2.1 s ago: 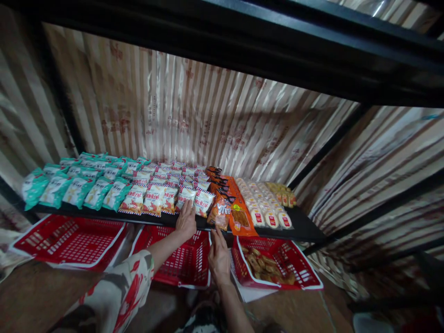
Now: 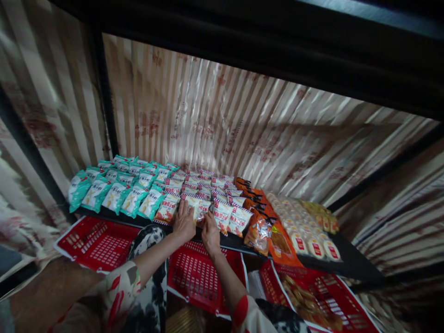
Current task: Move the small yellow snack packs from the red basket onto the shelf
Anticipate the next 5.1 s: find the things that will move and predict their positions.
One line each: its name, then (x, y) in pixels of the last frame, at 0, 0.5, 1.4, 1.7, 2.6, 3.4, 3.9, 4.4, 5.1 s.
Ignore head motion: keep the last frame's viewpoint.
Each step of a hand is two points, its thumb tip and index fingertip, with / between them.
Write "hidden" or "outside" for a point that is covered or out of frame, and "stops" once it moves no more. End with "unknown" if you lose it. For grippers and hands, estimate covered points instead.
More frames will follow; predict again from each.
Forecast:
left hand: (192, 223)/(192, 208) (188, 224)/(187, 207) (184, 229)/(185, 213) (190, 230)/(192, 214) (189, 228)/(192, 215) (191, 231)/(198, 217) (195, 233)/(203, 218) (197, 233)/(201, 218) (200, 220)/(195, 206)
right hand: (206, 224)/(203, 213) (200, 221)/(198, 210) (197, 221)/(193, 211) (197, 222)/(193, 211) (202, 226)/(201, 213) (217, 233)/(218, 219) (220, 233)/(220, 219) (207, 218)/(204, 209) (204, 196)/(201, 196)

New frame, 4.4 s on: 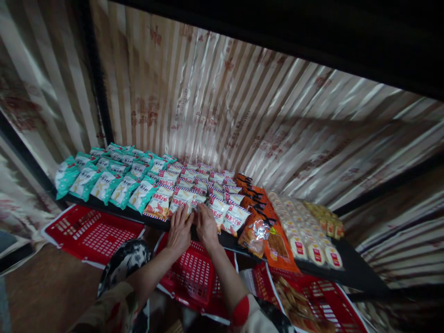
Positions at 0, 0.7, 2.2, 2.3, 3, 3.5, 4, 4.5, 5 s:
left hand: (188, 229)/(193, 214) (192, 216)/(188, 201) (191, 218)/(186, 203) (191, 218)/(186, 203) (191, 218)/(186, 202) (192, 219)/(186, 203) (192, 221)/(193, 206) (218, 243)/(225, 230) (225, 247)/(238, 237)
right hand: (199, 215)/(197, 205) (199, 191)/(197, 190) (200, 195)/(195, 192) (200, 194)/(195, 191) (199, 190)/(196, 189) (226, 226)/(230, 215) (217, 223)/(219, 212) (236, 214)/(236, 205) (265, 204)/(259, 197)

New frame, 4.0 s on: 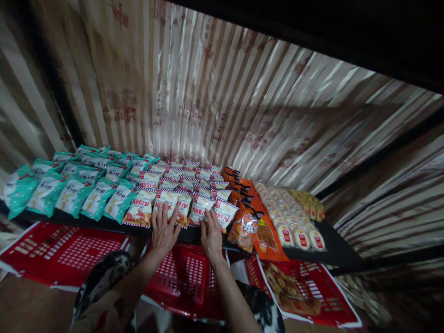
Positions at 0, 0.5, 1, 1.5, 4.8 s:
left hand: (178, 223)/(178, 207) (206, 244)/(213, 229) (214, 246)/(226, 235) (224, 257)/(235, 246) (250, 248)/(256, 241)
right hand: (205, 223)/(206, 210) (223, 212)/(223, 201) (251, 198)/(246, 190) (284, 221)/(273, 212) (259, 179)/(247, 178)

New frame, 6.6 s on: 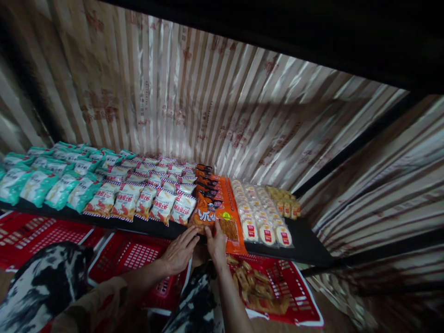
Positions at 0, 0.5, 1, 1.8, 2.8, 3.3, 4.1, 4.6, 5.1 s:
left hand: (189, 248)/(199, 238) (191, 251)/(202, 243) (202, 251)/(209, 241) (192, 252)/(202, 239) (192, 252)/(201, 237) (194, 251)/(202, 236) (195, 248)/(201, 232) (196, 248)/(199, 234) (207, 254)/(210, 244)
right hand: (207, 226)/(213, 216) (222, 230)/(222, 220) (214, 222)/(217, 211) (212, 222)/(219, 211) (212, 220)/(217, 206) (211, 222)/(218, 208) (210, 220)/(215, 206) (209, 221)/(213, 211) (209, 223)/(212, 213)

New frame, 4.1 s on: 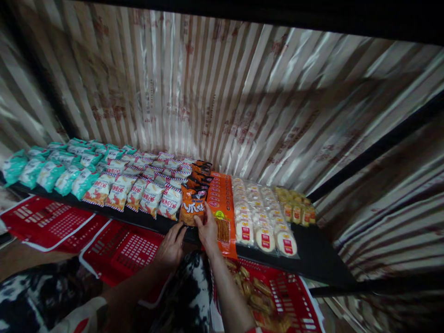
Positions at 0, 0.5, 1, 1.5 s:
left hand: (179, 243)/(187, 228) (181, 244)/(185, 230) (190, 251)/(196, 241) (192, 251)/(198, 240)

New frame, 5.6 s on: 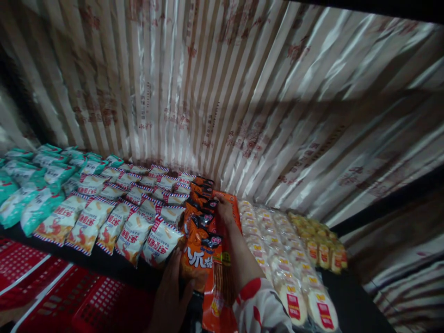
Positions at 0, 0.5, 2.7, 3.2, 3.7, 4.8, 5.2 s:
orange snack bag with white lettering: (198, 259) (199, 256) (196, 257) (197, 257) (196, 256) (194, 251) (196, 248)
left hand: (186, 278)/(179, 251) (186, 276)/(179, 251) (184, 277)/(180, 251) (185, 277)/(180, 251) (186, 277)/(179, 252) (185, 275)/(178, 250) (181, 300)/(178, 266)
right hand: (213, 199)/(210, 197) (207, 191)/(207, 191) (220, 206)/(213, 206) (207, 213)/(207, 209) (207, 225)/(204, 218) (218, 248)/(212, 235) (196, 263)/(203, 244)

